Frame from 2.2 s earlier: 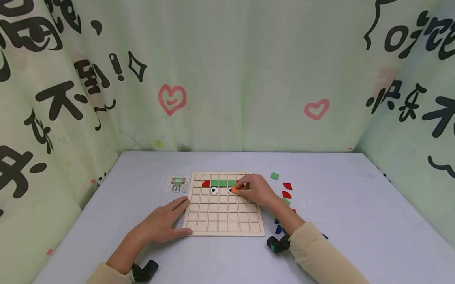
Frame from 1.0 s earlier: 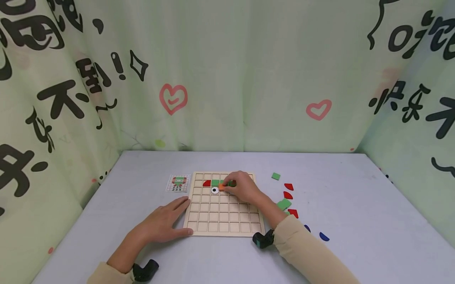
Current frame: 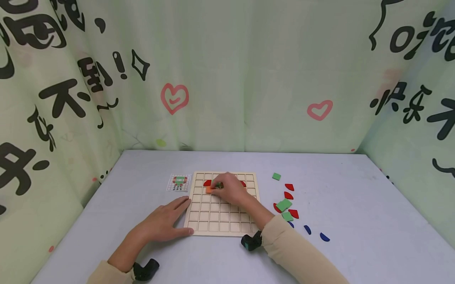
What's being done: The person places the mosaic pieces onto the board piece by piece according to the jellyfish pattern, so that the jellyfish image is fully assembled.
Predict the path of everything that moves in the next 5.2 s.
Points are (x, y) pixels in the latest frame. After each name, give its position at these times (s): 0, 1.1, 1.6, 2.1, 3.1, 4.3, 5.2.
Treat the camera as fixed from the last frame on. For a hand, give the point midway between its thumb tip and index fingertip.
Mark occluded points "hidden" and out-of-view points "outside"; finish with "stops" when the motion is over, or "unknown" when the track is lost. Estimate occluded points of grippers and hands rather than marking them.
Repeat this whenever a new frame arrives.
red quarter-circle tile: (277, 208) (277, 208) (277, 208) (277, 208) (277, 208) (271, 203) (257, 198)
right hand: (217, 190) (213, 189) (222, 188) (235, 189) (272, 194) (275, 202) (260, 198)

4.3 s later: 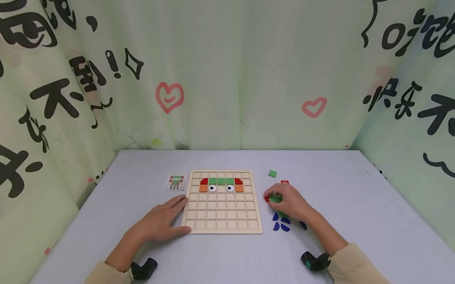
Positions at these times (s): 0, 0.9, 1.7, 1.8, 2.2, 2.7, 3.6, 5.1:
red quarter-circle tile: (267, 200) (253, 195) (233, 194) (230, 194) (222, 196) (213, 197) (208, 199) (203, 197)
right hand: (271, 199) (256, 196) (237, 194) (234, 194) (227, 195) (218, 197) stops

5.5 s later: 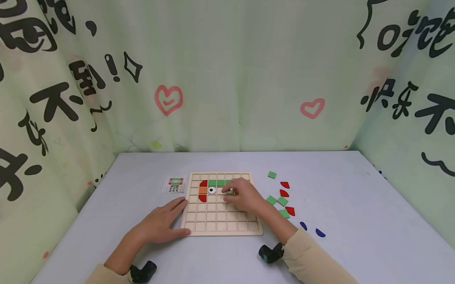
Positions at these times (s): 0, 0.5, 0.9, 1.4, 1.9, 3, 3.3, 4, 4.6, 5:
green square tile: (271, 200) (271, 200) (271, 200) (271, 201) (270, 200) (248, 198) (243, 198) (231, 201) (226, 200) (220, 200)
right hand: (229, 195) (249, 194) (262, 194) (274, 199) (275, 199) (254, 197) (249, 197) (237, 199) (232, 199) (227, 199)

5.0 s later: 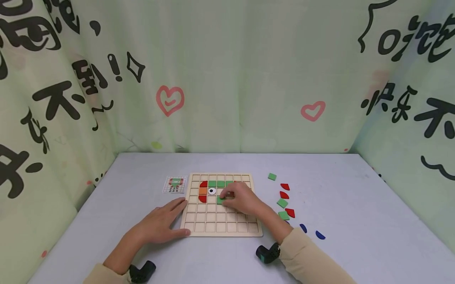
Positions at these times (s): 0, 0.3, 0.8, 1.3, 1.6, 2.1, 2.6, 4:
right hand: (227, 200) (225, 199) (220, 198) (219, 199) (226, 197) (238, 196) (256, 195) (277, 178)

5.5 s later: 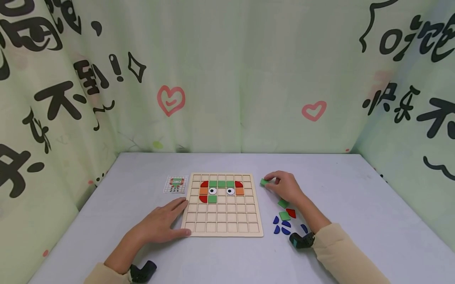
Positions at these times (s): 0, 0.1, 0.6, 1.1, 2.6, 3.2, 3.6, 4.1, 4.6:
green square tile: (264, 183) (262, 184) (253, 193) (247, 202) (232, 202) (224, 200) stops
right hand: (270, 181) (269, 182) (260, 192) (254, 201) (240, 202) (232, 201) (229, 199) (230, 197) (242, 197)

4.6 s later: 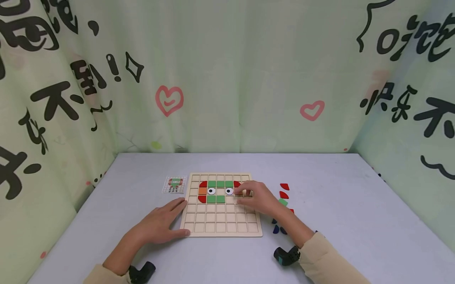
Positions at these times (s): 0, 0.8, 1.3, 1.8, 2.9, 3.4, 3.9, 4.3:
green square tile: (283, 203) (283, 203) (282, 203) (282, 203) (263, 203) (256, 203) (249, 202) (244, 203)
right hand: (241, 197) (272, 200) (282, 202) (285, 203) (269, 203) (262, 203) (256, 202) (250, 202)

